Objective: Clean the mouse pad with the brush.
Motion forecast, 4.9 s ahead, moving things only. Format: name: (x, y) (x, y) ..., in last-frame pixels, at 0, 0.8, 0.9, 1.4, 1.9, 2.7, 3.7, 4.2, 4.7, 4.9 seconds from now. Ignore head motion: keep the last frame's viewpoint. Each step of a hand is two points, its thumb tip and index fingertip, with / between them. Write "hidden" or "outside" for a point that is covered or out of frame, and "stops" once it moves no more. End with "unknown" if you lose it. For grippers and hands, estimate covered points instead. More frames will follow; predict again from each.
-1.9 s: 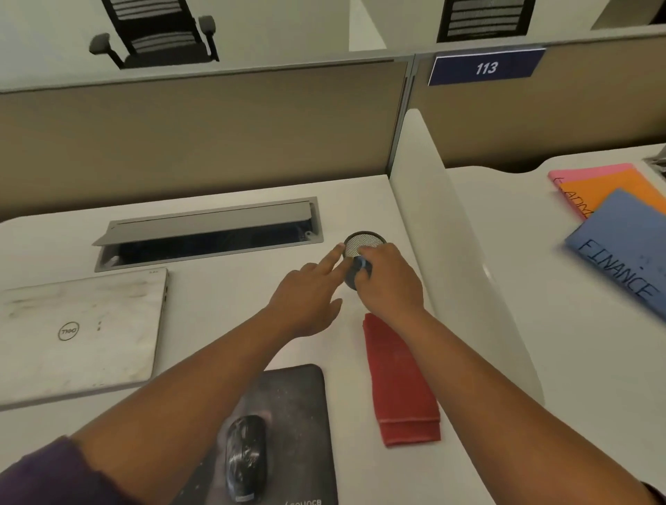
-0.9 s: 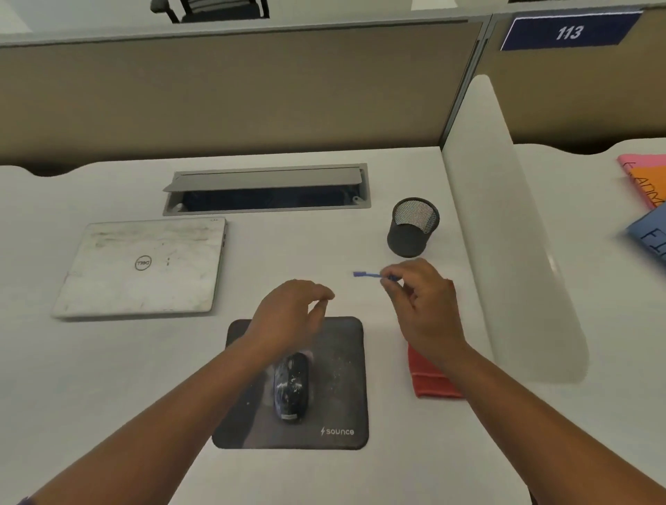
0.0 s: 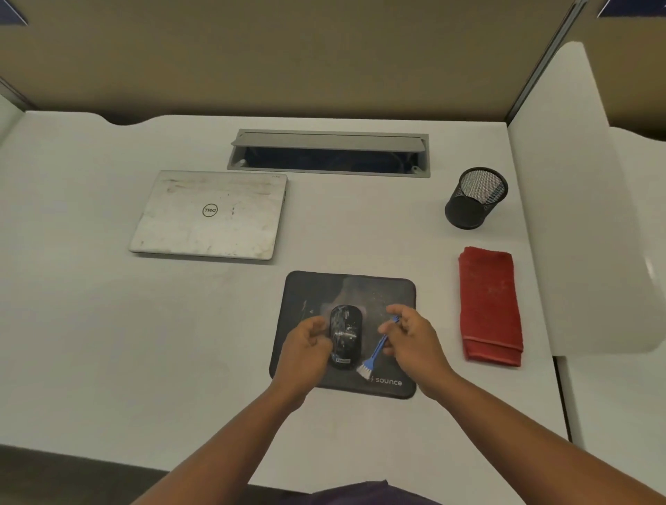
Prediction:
small blue brush: (378, 349) (336, 365) (319, 363) (235, 352) (237, 351) (400, 316) (360, 357) (368, 372) (365, 367) (360, 380)
black computer mouse: (344, 335) (313, 335) (296, 336) (225, 324) stops
left hand: (327, 344)/(328, 320) (293, 344)/(300, 329) (274, 343)/(283, 330) (206, 333)/(213, 316) (203, 329)/(202, 309) (333, 340)/(343, 295) (333, 351)/(340, 310) (333, 352)/(341, 312) (329, 350)/(337, 315) (327, 353)/(337, 311)
right hand: (388, 323)/(385, 307) (335, 333)/(325, 342) (317, 332)/(308, 338) (245, 324)/(238, 324) (245, 321)/(246, 314) (401, 304)/(399, 304) (362, 363)/(356, 360) (371, 369)/(366, 374) (364, 365)/(357, 371) (364, 371)/(359, 380)

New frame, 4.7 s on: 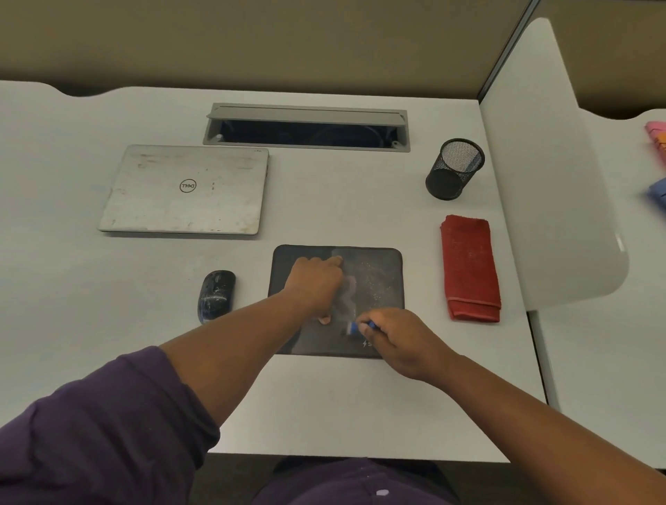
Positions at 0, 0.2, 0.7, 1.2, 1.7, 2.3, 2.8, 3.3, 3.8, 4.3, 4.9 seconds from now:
small blue brush: (363, 327) (360, 340) (356, 322) (356, 305) (336, 326) (336, 330) (382, 310) (384, 282) (380, 255) (357, 245) (375, 241)
left hand: (323, 319)/(329, 286) (321, 323)/(328, 282) (321, 318)/(329, 275) (313, 322)/(332, 279) (305, 297)/(340, 262) (307, 298)/(339, 262) (328, 326)/(337, 256) (322, 329)/(333, 279) (326, 327)/(329, 279) stops
right hand: (361, 327)/(354, 334) (361, 333)/(356, 343) (359, 323)/(354, 332) (360, 308)/(351, 300) (335, 327)/(326, 327) (334, 331)/(327, 337) (381, 299)/(384, 314) (383, 289)/(371, 282) (374, 250)/(370, 260) (354, 243)/(348, 250) (369, 233)/(377, 247)

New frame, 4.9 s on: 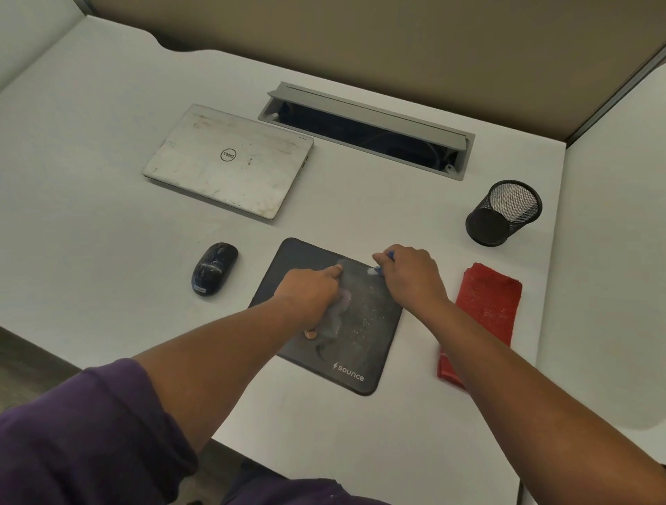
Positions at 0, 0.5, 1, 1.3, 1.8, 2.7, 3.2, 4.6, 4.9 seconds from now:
small blue brush: (383, 262) (390, 266) (400, 265) (412, 272) (405, 297) (391, 331) (369, 380) (365, 376) (366, 374)
left hand: (303, 329)/(327, 284) (302, 330)/(326, 292) (296, 331)/(319, 308) (297, 335)/(318, 304) (298, 336)/(320, 304) (302, 324)/(320, 302) (304, 326)/(323, 287) stops
right hand: (379, 253)/(385, 270) (396, 260)/(396, 268) (401, 261)/(398, 270) (413, 263)/(407, 272) (399, 296)/(398, 308) (386, 332)/(386, 348) (369, 370)/(371, 390) (367, 370)/(374, 382) (370, 368)/(369, 377)

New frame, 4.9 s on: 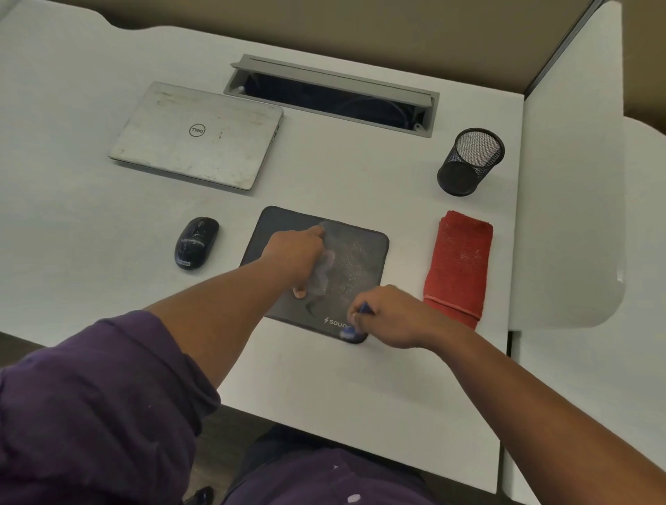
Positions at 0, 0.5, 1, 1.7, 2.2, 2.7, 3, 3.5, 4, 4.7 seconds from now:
small blue brush: (356, 320) (368, 290) (372, 275) (373, 267) (361, 294) (361, 277) (359, 278) (350, 279) (342, 278) (331, 311)
right hand: (359, 313)/(359, 322) (376, 290)/(375, 298) (376, 283)/(374, 289) (368, 270)/(371, 281) (359, 284)/(361, 296) (356, 277)/(364, 291) (353, 283)/(354, 293) (347, 281)/(348, 293) (338, 281)/(332, 287) (327, 300)/(333, 313)

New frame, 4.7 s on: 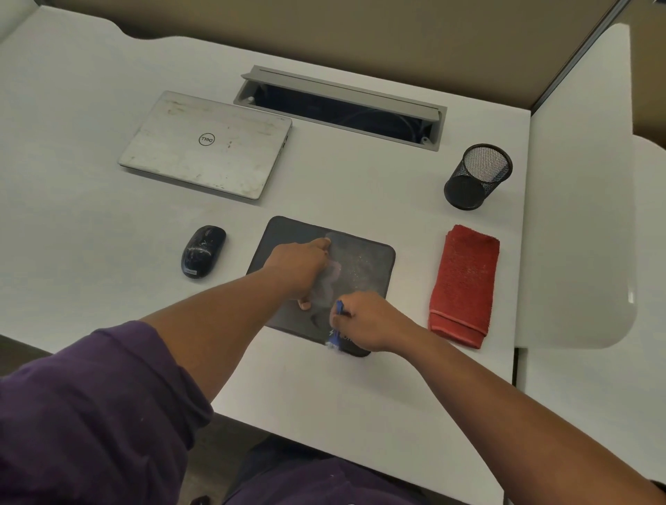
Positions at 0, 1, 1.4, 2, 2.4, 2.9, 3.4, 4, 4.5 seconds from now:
small blue brush: (336, 324) (337, 317) (334, 326) (368, 312) (372, 335) (367, 322) (356, 336) (326, 311) (363, 304)
left hand: (298, 306)/(317, 258) (297, 309)/(316, 261) (296, 309)/(316, 263) (301, 300)/(319, 267) (298, 301)/(314, 280) (298, 302)/(312, 275) (295, 308)/(315, 275) (297, 308)/(317, 258) (297, 306)/(316, 262)
right hand: (333, 313)/(339, 326) (339, 311)/(345, 326) (339, 323)/(346, 334) (368, 314)/(372, 327) (368, 333)/(364, 339) (367, 322)/(359, 327) (353, 328)/(360, 342) (325, 313)/(323, 326) (368, 301)/(362, 307)

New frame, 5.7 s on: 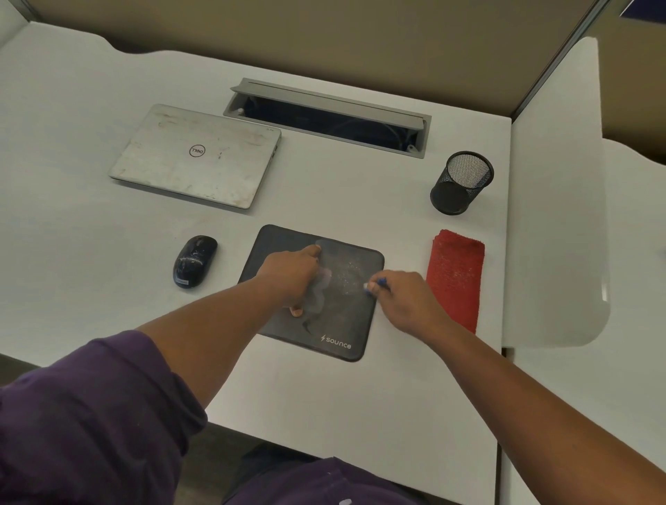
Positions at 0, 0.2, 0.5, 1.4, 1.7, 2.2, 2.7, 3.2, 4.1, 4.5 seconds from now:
small blue brush: (376, 283) (356, 296) (351, 308) (342, 256) (329, 271) (326, 271) (319, 294) (315, 285) (318, 290) (314, 302)
left hand: (288, 312)/(304, 279) (288, 314)/(305, 274) (290, 312)/(308, 284) (295, 315)/(319, 263) (295, 316)/(320, 254) (294, 314)/(321, 232) (293, 315)/(318, 239) stops
right hand: (367, 290)/(366, 300) (352, 301)/(354, 311) (342, 313)/(341, 324) (344, 257)/(339, 259) (324, 272)/(325, 280) (320, 279)/(314, 280) (314, 291)/(318, 303) (313, 291)/(303, 300) (317, 292)/(308, 297) (317, 301)/(312, 313)

